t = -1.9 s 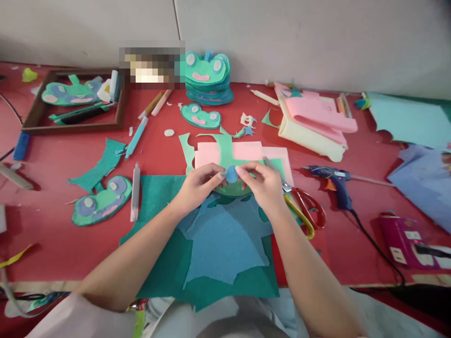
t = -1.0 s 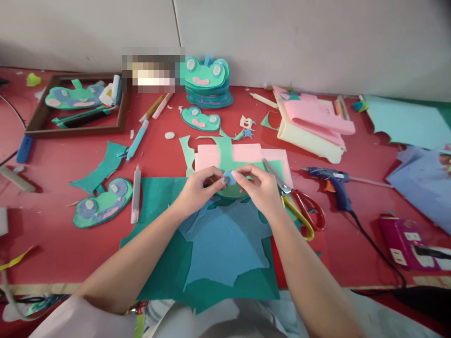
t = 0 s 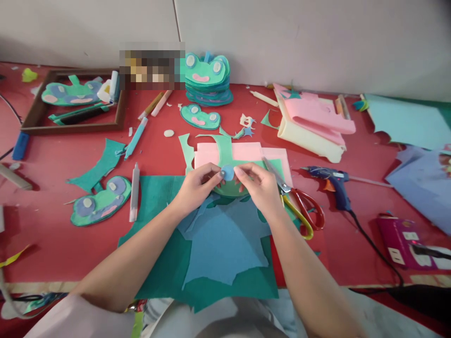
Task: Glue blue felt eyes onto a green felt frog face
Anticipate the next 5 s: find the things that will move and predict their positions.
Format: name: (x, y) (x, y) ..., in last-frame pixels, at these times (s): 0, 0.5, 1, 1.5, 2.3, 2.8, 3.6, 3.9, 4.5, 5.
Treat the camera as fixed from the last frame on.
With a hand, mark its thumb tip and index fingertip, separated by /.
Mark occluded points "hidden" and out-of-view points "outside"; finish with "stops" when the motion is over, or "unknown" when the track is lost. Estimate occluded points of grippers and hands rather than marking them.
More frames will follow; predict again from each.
green felt frog face: (230, 189) (230, 189) (230, 189) (230, 189) (230, 189) (230, 189) (234, 184) (236, 175) (233, 174) (232, 175)
blue felt eye circle: (226, 174) (224, 175) (222, 172) (225, 174) (219, 177) (220, 177) (220, 177) (218, 169) (214, 167) (213, 167)
blue felt eye circle: (228, 173) (227, 175) (225, 173) (228, 174) (243, 177) (243, 177) (245, 177) (247, 170) stops
left hand: (225, 173)/(225, 178) (224, 176)/(223, 179) (225, 177)/(222, 179) (227, 179)/(224, 181) (212, 175)/(213, 175) (215, 173)/(212, 174) (219, 176)/(219, 171) (216, 168)/(215, 166) (217, 168)/(210, 177) (216, 167)/(210, 177)
right hand: (236, 170)/(234, 173) (231, 176)/(231, 175) (229, 177)/(228, 174) (232, 174)/(231, 174) (245, 177)/(247, 174) (246, 176)/(247, 172) (246, 175)/(245, 171) (264, 157)/(256, 158) (246, 163)/(246, 172) (243, 169)/(241, 166)

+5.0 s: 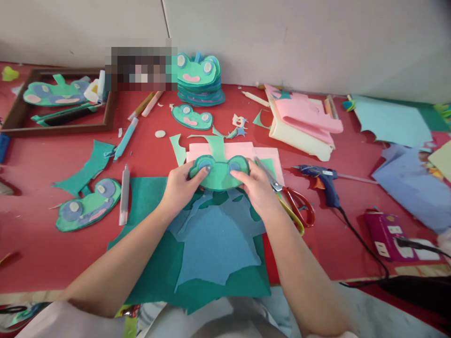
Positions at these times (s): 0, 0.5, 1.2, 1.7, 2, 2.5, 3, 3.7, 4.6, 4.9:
green felt frog face: (220, 176) (217, 174) (208, 174) (208, 178) (216, 177) (216, 172) (214, 162) (216, 171) (219, 177) (221, 179)
right hand: (234, 170)/(232, 166) (233, 169)/(232, 165) (242, 160)/(233, 164) unknown

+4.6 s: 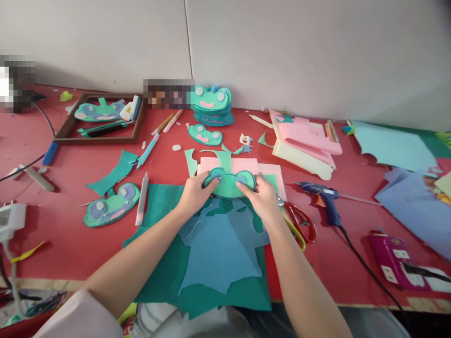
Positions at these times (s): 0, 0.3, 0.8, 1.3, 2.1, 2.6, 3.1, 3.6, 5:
right hand: (238, 183)/(247, 188) (239, 183)/(240, 181) (235, 185)/(234, 179) (239, 181)/(240, 182) (252, 174)/(248, 182) (242, 180)/(245, 175) (246, 178)/(248, 178) (246, 179)/(252, 173) (244, 177)/(252, 190)

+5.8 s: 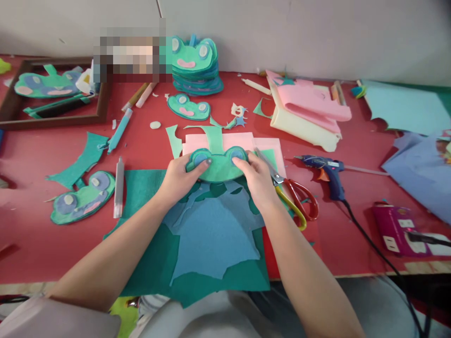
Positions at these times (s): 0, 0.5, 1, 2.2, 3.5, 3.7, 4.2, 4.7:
green felt frog face: (218, 167) (211, 192) (211, 188) stops
blue felt eye circle: (202, 160) (198, 196) stops
blue felt eye circle: (237, 157) (222, 171) (219, 167) stops
left hand: (210, 161)/(206, 166) (219, 167)/(213, 173) (215, 167)/(210, 173) (213, 165)/(209, 171) (213, 166)/(208, 171) (214, 168)/(213, 171) (215, 170)/(214, 171) (212, 166)/(211, 170)
right hand: (235, 158)/(238, 166) (222, 175)/(226, 178) (227, 164)/(231, 173) (226, 164)/(227, 167) (228, 167)/(228, 166) (224, 169)/(222, 167) (220, 169)/(222, 171) (231, 160)/(233, 163)

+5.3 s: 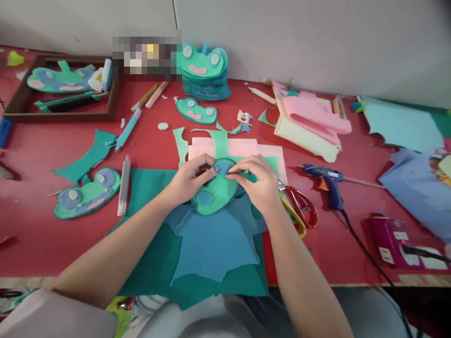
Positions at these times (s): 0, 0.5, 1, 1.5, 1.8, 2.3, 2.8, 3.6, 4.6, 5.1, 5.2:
green felt frog face: (216, 189) (218, 189) (217, 188) (217, 188) (218, 188) (220, 188) (227, 158) (225, 164) stops
blue felt eye circle: (205, 198) (206, 200) (205, 199) (204, 199) (205, 199) (206, 196) (211, 148) (210, 154) stops
blue felt eye circle: (225, 168) (225, 167) (224, 167) (223, 168) (224, 168) (230, 170) (245, 153) (243, 160) stops
left hand: (219, 168)/(216, 173) (219, 169)/(214, 173) (217, 167)/(212, 172) (218, 168)/(213, 173) (218, 168)/(213, 173) (219, 168)/(219, 171) (214, 160)/(209, 160) (213, 164)/(204, 145) (209, 163)/(208, 147) (209, 163)/(211, 147) (209, 163)/(212, 147)
right hand: (229, 175)/(230, 174) (232, 170)/(237, 173) (279, 149)/(277, 153) (303, 154)/(335, 143) (282, 152)/(294, 141) (235, 170)/(236, 176) (248, 156)/(251, 163) (243, 160)/(243, 165) stops

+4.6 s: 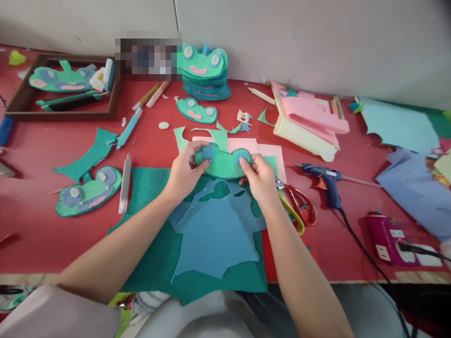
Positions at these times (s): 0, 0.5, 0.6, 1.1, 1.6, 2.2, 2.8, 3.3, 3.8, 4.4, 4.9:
left hand: (209, 161)/(208, 145) (209, 161)/(212, 146) (210, 162)/(212, 146) (208, 155)/(210, 145) (207, 155)/(208, 150) (206, 154)/(203, 158) (205, 153)/(202, 158) (205, 155)/(202, 160) (206, 155)/(203, 159) (207, 155)/(204, 159) (210, 158)/(206, 161)
right hand: (241, 159)/(242, 165) (241, 159)/(243, 167) (241, 159)/(243, 166) (241, 160)/(243, 166) (242, 160)/(243, 167) (234, 164)/(241, 166) (233, 165)/(240, 167) (233, 166)/(239, 167) (243, 158)/(240, 167) stops

